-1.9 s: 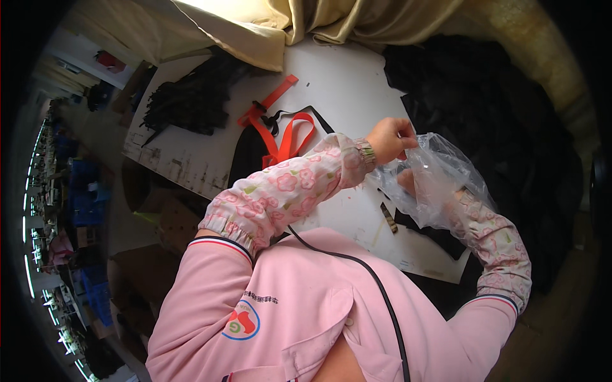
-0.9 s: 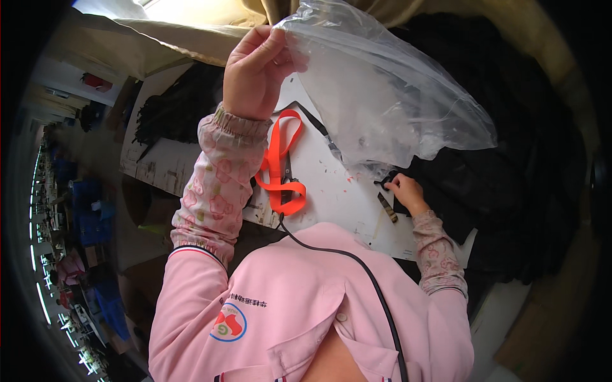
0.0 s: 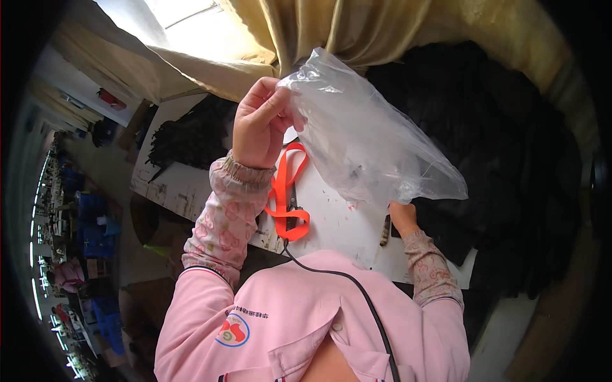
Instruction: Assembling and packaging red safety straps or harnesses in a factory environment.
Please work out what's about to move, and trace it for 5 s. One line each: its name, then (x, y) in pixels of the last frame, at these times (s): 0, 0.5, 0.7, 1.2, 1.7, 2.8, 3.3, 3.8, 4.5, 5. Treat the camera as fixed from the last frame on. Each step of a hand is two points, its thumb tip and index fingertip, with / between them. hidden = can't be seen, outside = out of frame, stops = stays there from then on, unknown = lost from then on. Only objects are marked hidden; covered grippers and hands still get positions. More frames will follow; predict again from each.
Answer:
clear plastic bag with small black parts: (368, 138) (371, 137) (368, 135) (359, 129) (388, 144) (361, 116) (298, 133) (203, 163) (257, 162) (288, 234)
black plastic buckle: hidden hidden hidden hidden (466, 136) hidden hidden hidden (288, 252) (319, 262)
left hand: (278, 88)/(285, 91) (279, 87)/(284, 84) (276, 86)/(280, 82) (272, 85)/(276, 79) (317, 89)/(313, 86) (283, 104)/(287, 59) (331, 200)/(350, 142) (199, 211)/(209, 193) (193, 144)/(199, 113) (284, 226)/(286, 211)
right hand: (391, 207)/(395, 207) (385, 201)/(393, 188) (383, 202)/(389, 188) (409, 204)/(411, 200) (473, 152)/(462, 139) (423, 94)/(420, 88) unknown

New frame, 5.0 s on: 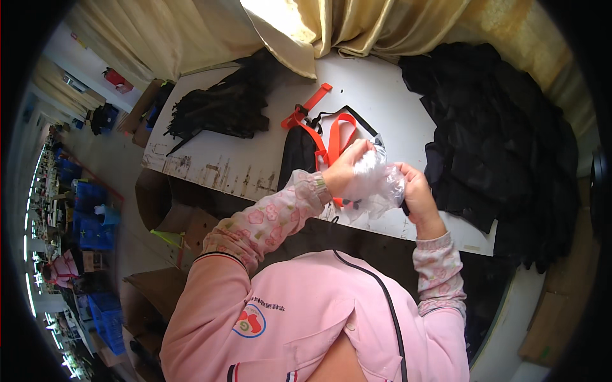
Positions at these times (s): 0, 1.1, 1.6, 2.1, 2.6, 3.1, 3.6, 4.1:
clear plastic bag with small black parts: (375, 181) (398, 210) (399, 212) (396, 222) (402, 263) (364, 245) hidden hidden
black plastic buckle: (405, 207) hidden (422, 241) (413, 271) (406, 291) (368, 251) hidden hidden
left hand: (375, 171)/(375, 158) (395, 212)/(401, 209) (407, 211)/(401, 224) (390, 198)/(392, 204) (302, 187)/(310, 190) (263, 233)/(267, 236) (263, 245)/(267, 249) (282, 236)/(285, 242)
right hand: (396, 177)/(388, 171) (410, 209)/(416, 203) (418, 217)/(420, 217) (415, 237)/(417, 238) (412, 275)/(409, 277) (376, 244)/(373, 245) (356, 236)/(352, 236) (358, 223)/(352, 225)

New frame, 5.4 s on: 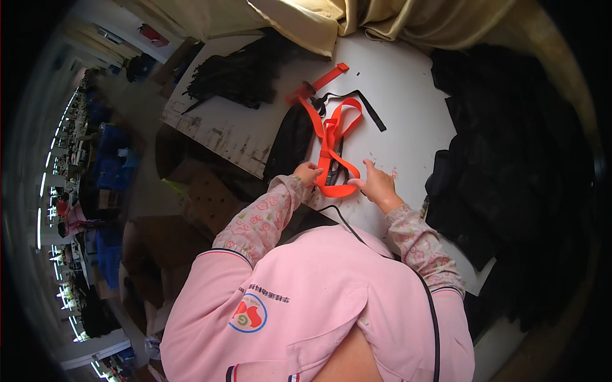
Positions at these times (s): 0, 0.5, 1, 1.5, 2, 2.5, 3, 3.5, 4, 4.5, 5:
black plastic buckle: hidden (451, 182) (535, 265) (525, 278) (508, 296) (489, 286) (500, 259) (498, 233) (457, 206) (400, 174) (402, 168)
long red webbing strap: (332, 145) (383, 170) (405, 177) (418, 176) (406, 174) (370, 155) (370, 171) (380, 176) (389, 184) (363, 154) (360, 152)
left hand: (324, 168)/(318, 170) (324, 146)/(322, 139) (338, 136)/(337, 131) (310, 95)/(297, 85) (292, 82)/(291, 82) (258, 77)/(259, 76) (269, 89)/(268, 86) (270, 110)/(269, 107) (406, 152)/(409, 155) (407, 155)/(416, 165) (398, 154)/(408, 161)
right hand: (358, 179)/(367, 176) (459, 162)/(456, 161) (546, 259)/(546, 251) (536, 271)/(535, 269) (520, 290)/(522, 287) (502, 278)/(501, 278) (500, 250)/(507, 249) (499, 229)/(506, 219) (446, 187)/(446, 168) (399, 171)/(406, 149) (399, 170)/(410, 152)

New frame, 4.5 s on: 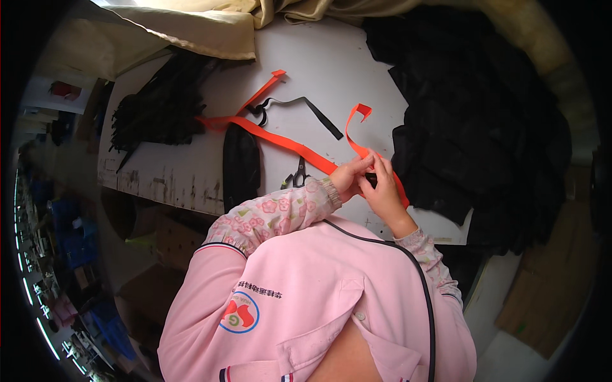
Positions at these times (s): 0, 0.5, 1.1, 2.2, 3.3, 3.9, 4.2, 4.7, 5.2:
black plastic buckle: (370, 178) (370, 171) (373, 185) (402, 142) (379, 155) (411, 143) (441, 159) (451, 158) (462, 144)
long red webbing strap: (323, 164) (319, 163) (330, 162) (404, 199) (394, 194) (400, 200) (403, 202) (406, 204) (412, 206)
left hand: (372, 156)/(382, 161) (362, 157)/(374, 161) (378, 185)/(382, 184) (406, 150)/(409, 138) (379, 164)/(383, 149) (408, 145)/(411, 141) (426, 156)/(430, 156) (435, 155)/(436, 156) (455, 174)/(464, 138)
right hand: (368, 175)/(370, 150) (367, 173)/(375, 152) (383, 142)/(383, 137) (568, 175)/(555, 158) (550, 211)/(540, 207) (454, 176)/(456, 188) (448, 167)/(441, 169) (464, 162)/(454, 146) (469, 149)/(469, 143)

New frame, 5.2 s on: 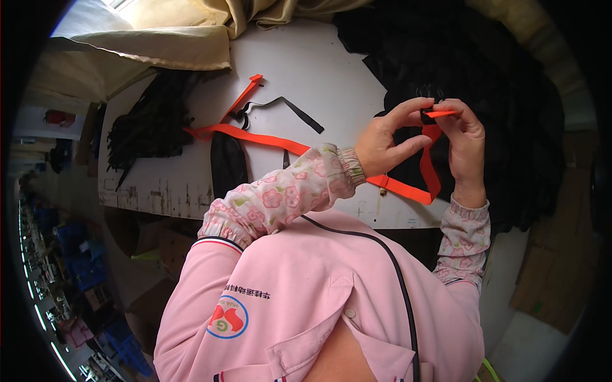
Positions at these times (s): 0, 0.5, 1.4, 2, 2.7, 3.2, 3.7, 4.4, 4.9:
black plastic buckle: (429, 111) (430, 123) (407, 131) (408, 138) (404, 138) (395, 135) (389, 134) (375, 119) (379, 124)
long red webbing strap: (387, 182) (395, 186) (385, 172) (378, 179) (401, 126) (398, 120) (389, 119) (370, 107) (378, 129)
left hand: (427, 143)/(430, 104) (432, 136)/(433, 114) (407, 142)/(410, 125) (406, 146)/(414, 131) (401, 149)/(404, 134) (392, 142)/(393, 129) (393, 147)/(389, 129) (385, 125)/(376, 118) (382, 136)/(374, 126)
right hand: (439, 115)/(438, 109) (458, 104)/(459, 92) (522, 160)/(513, 109) (426, 136)/(427, 128) (415, 137)/(411, 138) (411, 131)/(401, 129) (403, 128)/(396, 125) (395, 125)/(400, 118) (401, 121)/(402, 114)

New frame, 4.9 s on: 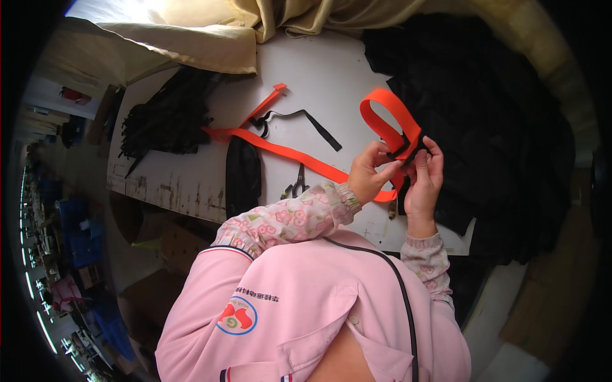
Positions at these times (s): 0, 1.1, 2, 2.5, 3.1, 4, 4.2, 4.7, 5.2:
black plastic buckle: (398, 153) (393, 156) (321, 99) (300, 150) (349, 184) (334, 190) (328, 194) (327, 222) (364, 185)
long red webbing strap: (397, 158) (389, 182) (363, 162) (348, 176) (369, 186) (361, 190) (358, 195) (351, 232) (372, 160)
left hand: (400, 165)/(393, 154) (392, 164)/(388, 155) (320, 106)/(312, 103) (302, 146)/(297, 149) (359, 209)/(367, 168) (354, 210)/(339, 182) (346, 212)/(332, 186) (363, 229)/(353, 225) (368, 183)/(380, 163)
right hand: (420, 152)/(421, 145) (402, 170)/(405, 164) (391, 208)/(391, 202) (407, 203)/(405, 200) (436, 163)/(424, 170) (485, 169)/(480, 171) (487, 166)/(481, 166) (465, 214)/(438, 218) (389, 187)/(385, 186)

